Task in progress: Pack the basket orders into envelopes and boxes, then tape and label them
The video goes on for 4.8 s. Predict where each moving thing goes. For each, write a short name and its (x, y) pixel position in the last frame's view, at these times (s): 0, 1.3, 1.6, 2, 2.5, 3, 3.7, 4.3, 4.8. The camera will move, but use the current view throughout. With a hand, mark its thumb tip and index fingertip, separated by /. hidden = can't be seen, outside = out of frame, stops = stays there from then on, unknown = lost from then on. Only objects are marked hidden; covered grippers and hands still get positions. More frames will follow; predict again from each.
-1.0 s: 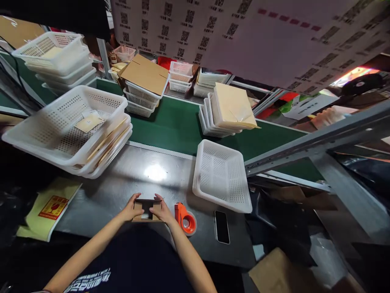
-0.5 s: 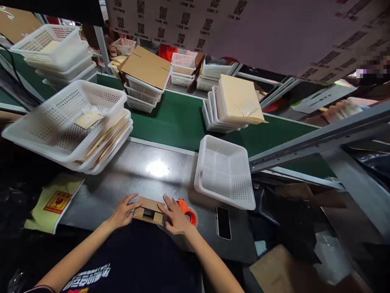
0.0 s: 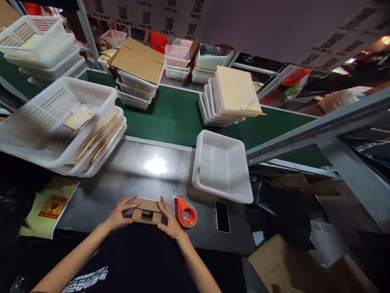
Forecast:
small brown cardboard box: (147, 212) (148, 203) (143, 201) (143, 200) (142, 200) (145, 200) (144, 199) (144, 204) (148, 201)
orange tape dispenser: (185, 212) (161, 199) (158, 208) (158, 208) (158, 209) (158, 209) (155, 207) (154, 207) (163, 217)
left hand: (137, 215)/(139, 205) (152, 199)/(151, 199) (145, 190)/(148, 193) (146, 192)/(147, 200) (145, 189)/(145, 196) (146, 187)/(143, 194) (146, 195)/(140, 202) (141, 197)/(149, 193) (148, 208)/(155, 195)
right hand: (157, 220)/(157, 202) (161, 205)/(164, 205) (155, 216)/(161, 218) (156, 216)/(161, 218) (155, 214)/(163, 220) (156, 210)/(163, 218) (152, 207)/(160, 215) (150, 207)/(160, 216) (164, 221)/(171, 231)

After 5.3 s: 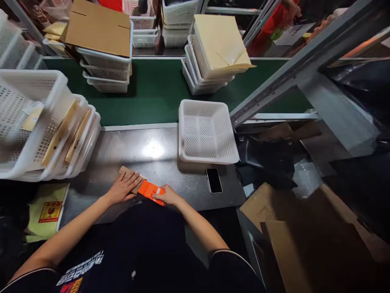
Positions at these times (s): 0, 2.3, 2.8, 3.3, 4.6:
small brown cardboard box: (129, 179) (133, 186) (132, 179) (131, 186) (131, 189)
orange tape dispenser: (151, 192) hidden (173, 180) stops
left hand: (135, 196)/(141, 181) (34, 112)/(30, 118) (96, 171)/(104, 165) (124, 181)/(129, 181) (125, 184)/(128, 179)

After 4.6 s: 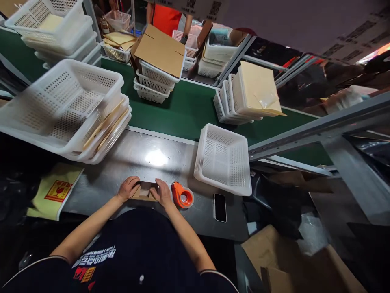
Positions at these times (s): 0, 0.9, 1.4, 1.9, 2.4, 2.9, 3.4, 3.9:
orange tape dispenser: (182, 195) (181, 195) (177, 192) (154, 199) (154, 200) (158, 204) stops
left hand: (138, 185)/(141, 181) (137, 188)/(134, 182) (145, 190)/(146, 188) unknown
right hand: (152, 191)/(153, 181) (170, 198)/(179, 192) (173, 198)/(171, 197) (153, 206)/(159, 207) (153, 206)/(156, 206) (157, 209)/(165, 213) (157, 208)/(163, 211) (158, 207)/(160, 211)

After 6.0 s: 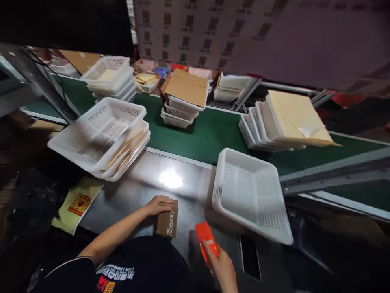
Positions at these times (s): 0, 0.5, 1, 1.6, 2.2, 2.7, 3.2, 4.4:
small brown cardboard box: (168, 219) (166, 230) stops
orange tape dispenser: (207, 242) (202, 233) (196, 225) stops
white shipping label: (120, 130) (119, 131) (123, 118) (176, 226) (174, 239) (167, 220) (183, 217) (161, 219)
label backing paper: hidden hidden hidden hidden hidden hidden (134, 228) (143, 256)
left hand: (170, 212)/(175, 207) (124, 122)/(121, 125) (128, 122)/(121, 130) (169, 204)/(167, 206) (170, 228)/(164, 226) (168, 217)/(163, 217) (145, 206)/(147, 207) (156, 236)/(154, 240)

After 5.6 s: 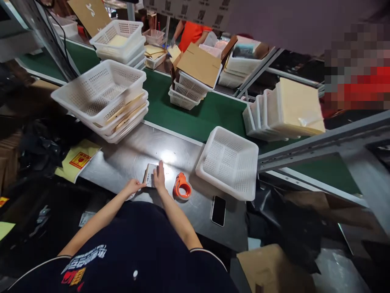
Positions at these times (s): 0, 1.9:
label backing paper: (131, 196) (79, 210)
right hand: (157, 169)/(160, 163) (77, 173)/(74, 165)

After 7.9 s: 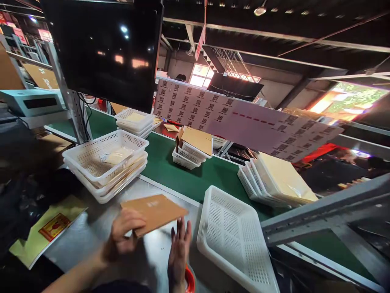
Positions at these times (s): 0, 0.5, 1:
flat brown cardboard box blank: (154, 213) (151, 254) (142, 256)
left hand: (141, 233)/(145, 230) (140, 245)/(147, 236) (129, 222)/(131, 223)
right hand: (182, 236)/(188, 221) (167, 246)/(174, 239) (160, 259)/(160, 267)

